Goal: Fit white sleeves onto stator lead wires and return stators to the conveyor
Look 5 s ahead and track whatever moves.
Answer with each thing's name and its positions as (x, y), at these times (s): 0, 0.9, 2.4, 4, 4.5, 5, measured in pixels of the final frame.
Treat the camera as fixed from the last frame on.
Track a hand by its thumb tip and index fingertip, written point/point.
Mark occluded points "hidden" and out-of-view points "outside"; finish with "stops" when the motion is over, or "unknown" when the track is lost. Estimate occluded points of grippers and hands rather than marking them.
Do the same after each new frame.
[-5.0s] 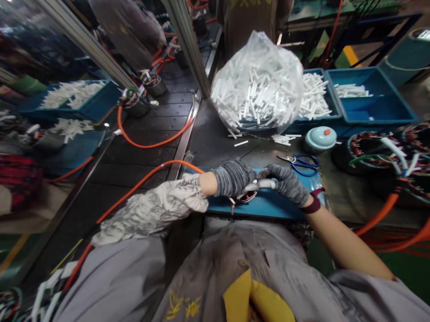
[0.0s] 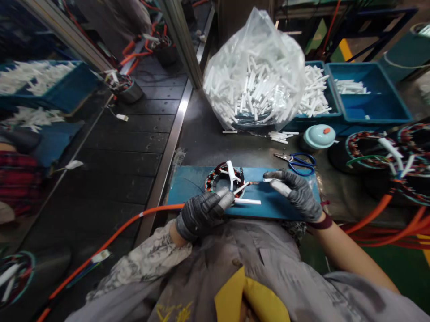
wound stator with orange cable: (224, 183) (224, 186) (216, 185) hidden hidden (60, 196)
white insulating sleeve: (248, 202) (247, 196) (237, 199) hidden hidden hidden
white insulating sleeve: (270, 181) (246, 189) (241, 192) hidden hidden hidden
left hand: (221, 208)/(233, 197) (231, 196)/(240, 184) (220, 201)/(223, 183) unknown
right hand: (270, 182)/(265, 177) (248, 187)/(256, 199) (253, 189)/(246, 192) unknown

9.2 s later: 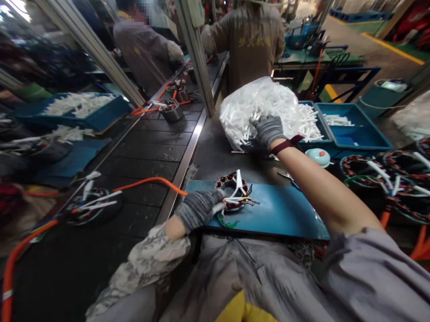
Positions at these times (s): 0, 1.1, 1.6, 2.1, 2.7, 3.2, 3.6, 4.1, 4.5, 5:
handful of white sleeves: (259, 130) (263, 161) stops
white insulating sleeve: hidden (270, 187) (272, 199) (267, 203) (267, 205) (269, 201) (266, 205) (263, 203) (317, 178) (333, 169)
left hand: (222, 203)/(225, 195) (228, 206)/(228, 197) (225, 208)/(237, 201) (238, 199)/(238, 195) (243, 195)/(244, 190) (233, 198)/(234, 194) (234, 204)/(239, 198) stops
right hand: (251, 132)/(249, 119) (272, 188)/(271, 182) (272, 199)/(271, 196) (272, 207)/(265, 199) (267, 204)/(263, 200) (274, 198)/(274, 196) (274, 208)/(265, 202) (268, 209)/(263, 200) (323, 181)/(320, 178) (348, 158)/(365, 144)

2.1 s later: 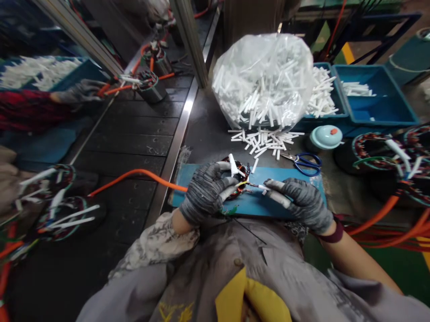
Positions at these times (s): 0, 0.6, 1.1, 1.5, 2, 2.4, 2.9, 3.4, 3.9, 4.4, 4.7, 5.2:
white insulating sleeve: (266, 188) (266, 190) (268, 185) (265, 190) (261, 187) (324, 160) (342, 150) (333, 153) (323, 157) stops
white insulating sleeve: (265, 191) (265, 191) (265, 191) (265, 191) (265, 191) (265, 191) (265, 191) (272, 183) (266, 186) (245, 180) (251, 178) (252, 179)
left hand: (235, 185)/(234, 180) (240, 181)/(241, 175) (229, 185)/(230, 180) (230, 190)/(236, 183) (234, 189)/(235, 184) (232, 187)/(235, 182) (231, 187)/(235, 182) (232, 188)/(236, 181) (233, 189)/(235, 182) (236, 186)/(237, 181) (241, 179)/(242, 177) (238, 180)/(240, 178)
right hand: (271, 194)/(264, 185) (267, 190)/(262, 186) (274, 185)/(274, 181) (274, 194)/(264, 188) (267, 195)/(262, 186) (332, 165)/(328, 161) (364, 138)/(388, 120) (268, 185)/(264, 181) (265, 188)/(262, 183) (246, 182)/(245, 179) (254, 177)/(259, 188) (247, 177)/(251, 197)

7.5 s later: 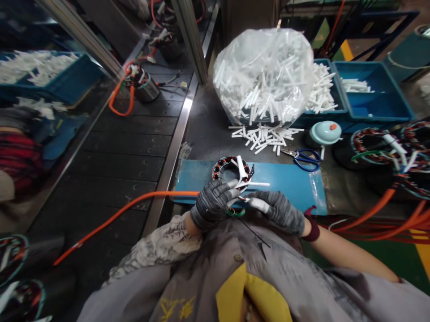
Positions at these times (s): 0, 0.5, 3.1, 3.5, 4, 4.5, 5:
wound stator with orange cable: (232, 179) (232, 176) (87, 167) stops
wound stator with orange cable: (144, 87) (144, 87) (149, 126) (202, 174) (237, 184) (231, 183) (234, 182)
left hand: (237, 195)/(239, 193) (235, 195)/(237, 181) (165, 130)/(159, 130) (206, 189)/(199, 178) (233, 186)/(234, 169) (233, 181)/(230, 175) (235, 182)/(232, 177)
right hand: (249, 201)/(248, 212) (257, 190)/(249, 212) (273, 191)/(264, 190) (272, 193)/(265, 191) (256, 181)/(249, 168) (251, 180)/(247, 172) (256, 174)/(252, 166)

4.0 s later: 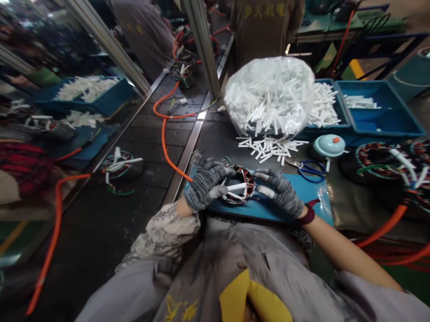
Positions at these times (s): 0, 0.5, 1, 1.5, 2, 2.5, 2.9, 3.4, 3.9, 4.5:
left hand: (236, 190)/(238, 175) (236, 186)/(234, 181) (238, 187)/(236, 183) (238, 187)/(237, 182) (240, 187)/(239, 183) (240, 188)/(238, 183) (238, 185)/(235, 185) (232, 189)/(227, 191) (233, 187)/(225, 193) (233, 187)/(226, 189)
right hand: (258, 187)/(252, 175) (252, 186)/(249, 178) (257, 180)/(254, 173) (248, 188)/(247, 181) (250, 188)/(254, 182) (252, 182)/(252, 180) (249, 181)/(238, 178) (235, 191)/(232, 186) (232, 194)/(241, 189) (227, 187)/(234, 186)

